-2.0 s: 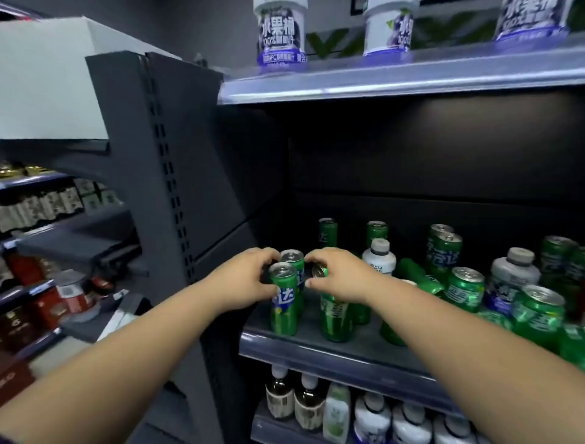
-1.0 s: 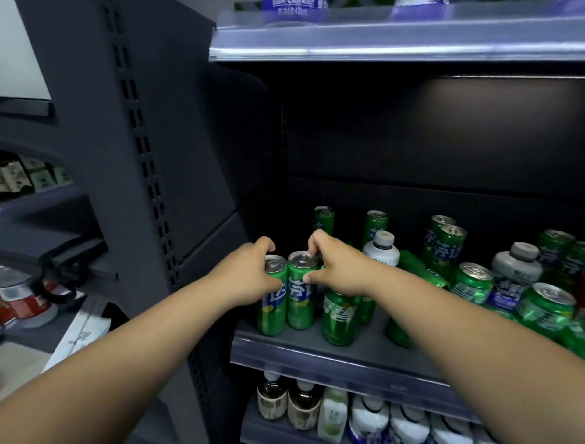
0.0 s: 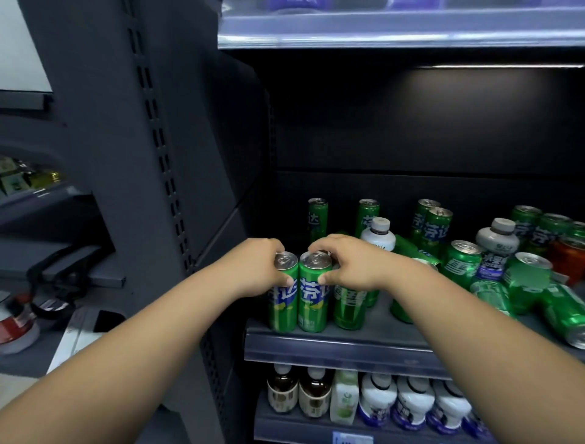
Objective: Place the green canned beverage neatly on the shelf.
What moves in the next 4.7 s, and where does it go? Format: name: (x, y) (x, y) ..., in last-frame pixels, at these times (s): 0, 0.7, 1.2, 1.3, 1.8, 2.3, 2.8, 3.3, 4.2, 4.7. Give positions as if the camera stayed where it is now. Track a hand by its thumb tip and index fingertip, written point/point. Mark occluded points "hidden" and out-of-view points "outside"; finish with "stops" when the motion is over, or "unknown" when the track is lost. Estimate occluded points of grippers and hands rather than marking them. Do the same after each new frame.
short green Sprite can: (350, 306) (350, 306) (350, 306) (350, 306) (350, 306) (356, 299) (426, 298) (477, 294) (482, 293) (482, 293)
short green Sprite can: (405, 304) (405, 304) (405, 304) (405, 304) (417, 289) (426, 291) (489, 295) (529, 292) (514, 297) (514, 297)
left hand: (294, 282)/(286, 260) (292, 281)/(286, 260) (307, 282)/(300, 236) (319, 283)/(312, 238) (360, 285)/(358, 243) (366, 298)/(367, 265) (442, 296)/(435, 266) (495, 289)/(480, 260) (385, 223)/(378, 208) (330, 213)/(329, 192)
right hand: (316, 278)/(307, 252) (317, 282)/(311, 262) (326, 296)/(322, 243) (342, 294)/(338, 242) (408, 289)/(406, 248) (417, 290)/(408, 255) (479, 297)/(457, 259) (523, 291)/(502, 257) (453, 229)/(440, 208) (375, 215)/(368, 200)

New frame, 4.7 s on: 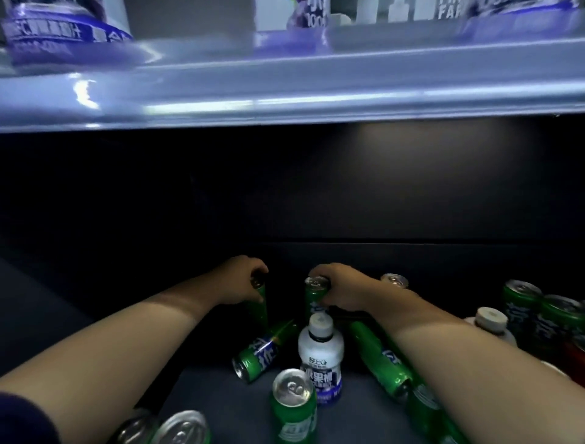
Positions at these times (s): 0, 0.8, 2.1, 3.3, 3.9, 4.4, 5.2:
tall green Fanta can: (259, 298) (255, 299) (187, 361) (177, 381) (172, 387) (170, 394) (174, 387)
tall green Fanta can: (317, 297) (325, 282) (233, 364) (217, 377) stops
left hand: (261, 302)/(265, 271) (254, 292)/(267, 256) (184, 380)/(196, 327) (167, 362)/(184, 363) (175, 381)/(181, 367) (173, 400)/(180, 378) (180, 396)/(189, 371)
right hand: (319, 305)/(313, 281) (327, 276)/(316, 240) (222, 364)/(218, 320) (210, 399)/(202, 358) (209, 397)/(208, 350) (205, 398)/(203, 366) (209, 396)/(207, 358)

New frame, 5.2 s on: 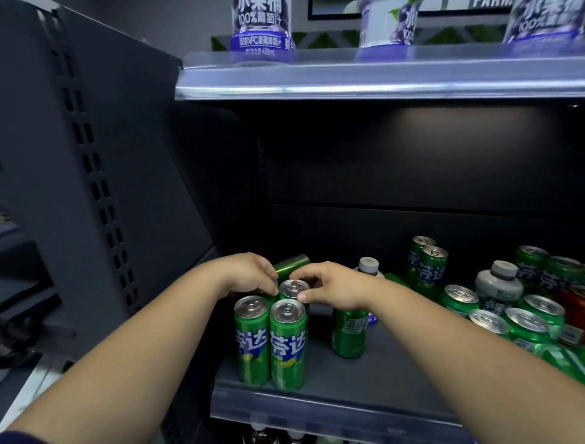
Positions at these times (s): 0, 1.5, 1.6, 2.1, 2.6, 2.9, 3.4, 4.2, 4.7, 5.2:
tall green Fanta can: (293, 292) (292, 313) (292, 313) (292, 313) (292, 313) (292, 313) (292, 313) (292, 313) (292, 313) hidden
tall green Fanta can: (291, 267) (291, 267) (291, 267) (290, 267) (306, 262) (340, 269) (376, 252) (407, 235) (364, 314) (347, 344)
tall green Fanta can: (431, 269) (431, 269) (431, 269) (431, 269) (431, 269) (428, 268) (423, 265) (437, 245) (404, 317) (380, 341)
left hand: (277, 294)/(278, 282) (294, 262)/(293, 247) (290, 265)/(290, 249) (275, 281)/(277, 257) (301, 254)/(300, 252) (349, 248)/(345, 245) (392, 232)/(378, 230) (430, 195)/(406, 199) (386, 265)/(359, 266) (372, 309)/(347, 299)
right hand: (297, 296)/(290, 275) (372, 269)/(361, 245) (371, 274)/(359, 252) (348, 272)/(343, 259) (364, 276)/(359, 267) (392, 260)/(386, 237) (424, 252)/(423, 233) (448, 218)/(440, 184) (412, 291)/(394, 246) (386, 323)/(374, 278)

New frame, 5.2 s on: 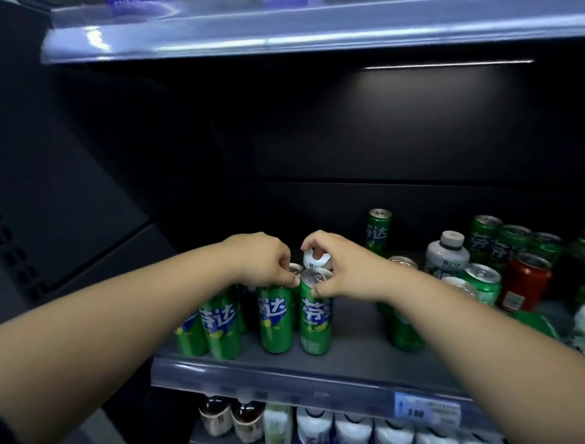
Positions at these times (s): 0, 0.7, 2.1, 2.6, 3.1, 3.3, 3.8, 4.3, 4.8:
tall green Fanta can: (275, 315) (275, 309) (259, 300) (262, 285) (264, 275) (262, 273) (264, 272) (272, 300) (272, 300)
tall green Fanta can: (315, 311) (312, 312) (273, 320) (266, 321) (254, 320) (253, 321) (252, 320) (255, 328) (255, 328)
left hand: (300, 280)/(280, 272) (282, 298)/(292, 263) (265, 269)/(273, 259) (261, 264)/(269, 255) (252, 262)/(268, 257) (251, 260)/(268, 253) (251, 259)/(268, 256) (328, 256)/(334, 244) (445, 244)/(444, 234)
right hand: (310, 294)/(301, 250) (313, 304)/(309, 270) (272, 316)/(279, 279) (255, 345)/(268, 301) (241, 350)/(275, 291) (243, 349)/(274, 282) (244, 350)/(274, 284) (354, 304)/(355, 271) (514, 253)/(506, 228)

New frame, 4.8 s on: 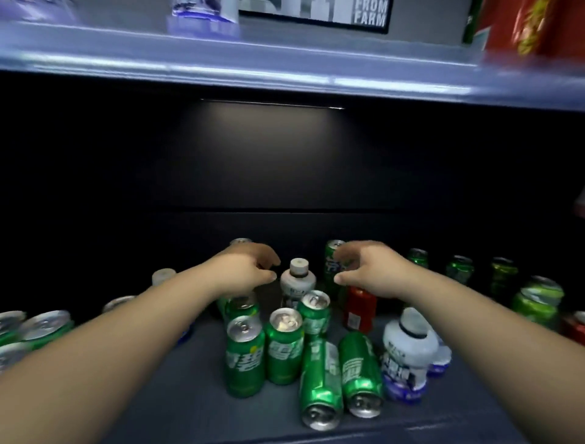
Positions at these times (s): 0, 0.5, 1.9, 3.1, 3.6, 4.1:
tall green Fanta can: (335, 261) (336, 261) (254, 240) (115, 355) (111, 354) (110, 358)
tall green Fanta can: (348, 267) (354, 265) (297, 235) (148, 365) (124, 378) (107, 390)
left hand: (274, 275)/(278, 264) (334, 261)/(336, 246) (260, 237)/(260, 203) (85, 360)/(125, 304) (91, 349)/(118, 312) (100, 312)/(122, 306)
right hand: (331, 280)/(331, 255) (359, 266)/(360, 252) (299, 218)/(291, 185) (141, 351)/(152, 303) (112, 366)/(122, 332) (98, 415)/(113, 351)

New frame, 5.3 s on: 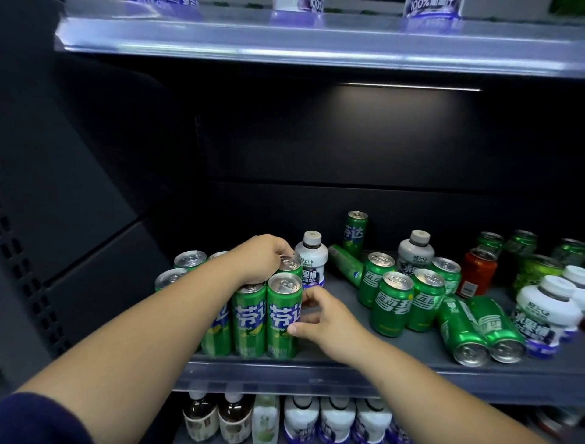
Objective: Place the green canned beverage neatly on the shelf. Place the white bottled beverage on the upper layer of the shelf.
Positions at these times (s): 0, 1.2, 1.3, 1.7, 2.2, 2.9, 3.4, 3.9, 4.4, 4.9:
tall green Fanta can: (290, 271) (294, 287) (294, 288) (295, 289) (297, 288) (298, 290) (298, 290) hidden hidden hidden
short green Sprite can: (294, 276) (294, 276) (294, 276) (294, 276) (295, 275) (326, 226) (377, 184) (522, 156) outside outside
left hand: (274, 258)/(297, 261) (306, 269)/(291, 252) (305, 269)/(290, 256) (308, 268)/(288, 258) (315, 270)/(279, 257) (334, 247)/(290, 213) (381, 215)/(372, 165) (543, 198)/(517, 129) (533, 345)/(521, 306) (565, 342)/(551, 286)
right hand: (288, 331)/(295, 305) (327, 254)/(310, 228) (326, 254)/(307, 229) (318, 261)/(294, 234) (303, 277)/(276, 250) (330, 224)/(311, 204) (384, 185)/(379, 142) (526, 181)/(528, 102) outside outside

